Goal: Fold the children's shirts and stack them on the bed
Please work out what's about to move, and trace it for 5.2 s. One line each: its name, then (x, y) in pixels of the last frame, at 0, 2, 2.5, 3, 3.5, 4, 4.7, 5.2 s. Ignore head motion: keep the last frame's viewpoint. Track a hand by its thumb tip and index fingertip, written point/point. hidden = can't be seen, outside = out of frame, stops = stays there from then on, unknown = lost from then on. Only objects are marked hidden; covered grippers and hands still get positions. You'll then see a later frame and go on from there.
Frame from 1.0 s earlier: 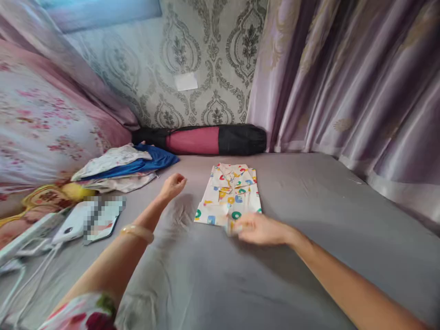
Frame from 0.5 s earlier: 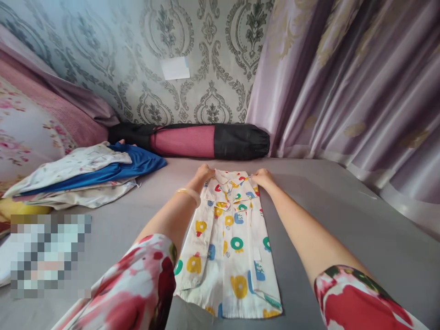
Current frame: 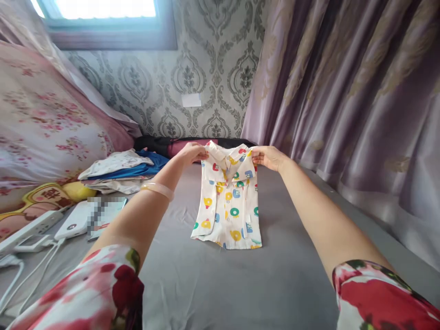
white child's shirt with colorful letters: (229, 194) (231, 166) (235, 139) (217, 146) (226, 232) (228, 234) (231, 224) (229, 224)
left hand: (210, 152)/(206, 150) (196, 113)/(192, 111) (179, 102)/(180, 99) (79, 22)/(110, 43) (192, 174)/(194, 176) (202, 180)/(204, 181) (208, 175)/(206, 180) (217, 175)/(216, 176)

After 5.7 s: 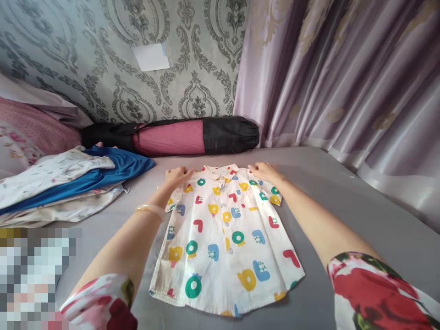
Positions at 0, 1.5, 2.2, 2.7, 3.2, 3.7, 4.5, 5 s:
white child's shirt with colorful letters: (226, 229) (225, 224) (225, 228) (222, 228) (222, 228) (222, 228) (218, 226) (213, 222)
left hand: (194, 170)/(187, 178) (169, 232)/(157, 241) (163, 249)/(154, 260) (177, 209)/(168, 206) (172, 207)/(173, 197) (184, 202)/(185, 199) (275, 191)/(279, 190) (287, 191)/(279, 182)
right hand: (249, 168)/(254, 173) (278, 221)/(287, 232) (286, 245)/(292, 255) (243, 226)/(241, 212) (233, 230)/(232, 211) (256, 217)/(247, 204) (288, 233)/(283, 233) (282, 240)/(271, 228)

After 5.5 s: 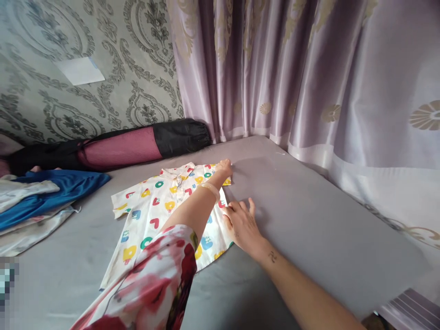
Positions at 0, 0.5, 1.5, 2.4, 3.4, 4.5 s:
white child's shirt with colorful letters: (172, 211) (185, 217) (175, 221) (169, 219) (182, 219) (179, 223)
left hand: (231, 172)/(230, 169) (207, 161)/(207, 161) unknown
right hand: (227, 215)/(222, 213) (228, 223)/(219, 211) (205, 255)/(204, 256) (204, 242)/(203, 252) (196, 175)/(196, 169) (198, 167)/(196, 170)

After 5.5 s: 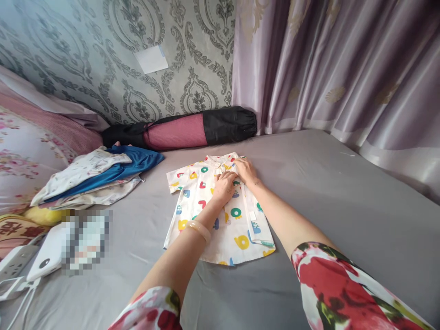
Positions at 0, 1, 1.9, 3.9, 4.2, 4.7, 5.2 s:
white child's shirt with colorful letters: (221, 211) (222, 209) (225, 207) (210, 206) (214, 211) (223, 211) (226, 205)
left hand: (230, 183)/(240, 177) (232, 182)/(231, 178) (211, 185)/(214, 183) (177, 220)/(175, 222) (177, 218)/(175, 223) (191, 221)/(193, 225) (202, 231)/(203, 213)
right hand: (238, 164)/(232, 161) (229, 163)/(230, 155) (224, 167)/(227, 159) (181, 172)/(182, 170) (195, 165)/(196, 163) (217, 168)/(218, 166) (218, 167)/(222, 168)

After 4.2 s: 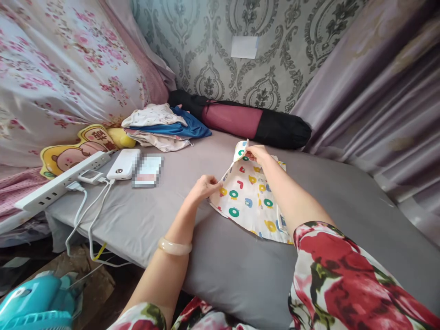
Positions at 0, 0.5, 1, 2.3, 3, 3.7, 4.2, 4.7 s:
white child's shirt with colorful letters: (253, 194) (262, 197) (262, 195) (257, 197) (258, 198) (260, 197) (264, 196) (260, 195)
left hand: (223, 185)/(218, 189) (244, 191)/(236, 196) (239, 204)/(241, 192) (246, 162)/(248, 156) (250, 159)/(247, 156) (242, 164)/(242, 157) (246, 187)/(248, 181) (241, 184)/(241, 174)
right hand: (244, 151)/(245, 150) (261, 162)/(262, 160) (261, 161)/(263, 163) (260, 162)/(256, 161) (251, 173)/(245, 171) (255, 177)/(248, 174) (258, 167)/(251, 166) (246, 155)/(249, 149)

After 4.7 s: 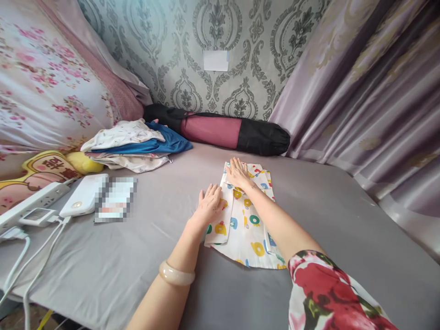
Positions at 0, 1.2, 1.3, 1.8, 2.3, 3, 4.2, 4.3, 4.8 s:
left hand: (223, 202)/(223, 189) (226, 204)/(230, 189) (226, 203)/(230, 189) (226, 203)/(230, 192) (226, 203)/(231, 193) (227, 203)/(231, 193) (226, 203)/(234, 193) stops
right hand: (227, 168)/(231, 161) (227, 167)/(231, 162) (229, 165)/(232, 161) (229, 168)/(233, 163) (234, 170)/(238, 165) (247, 170)/(252, 166) (248, 175)/(252, 171) (246, 174)/(250, 170) (235, 174)/(238, 168)

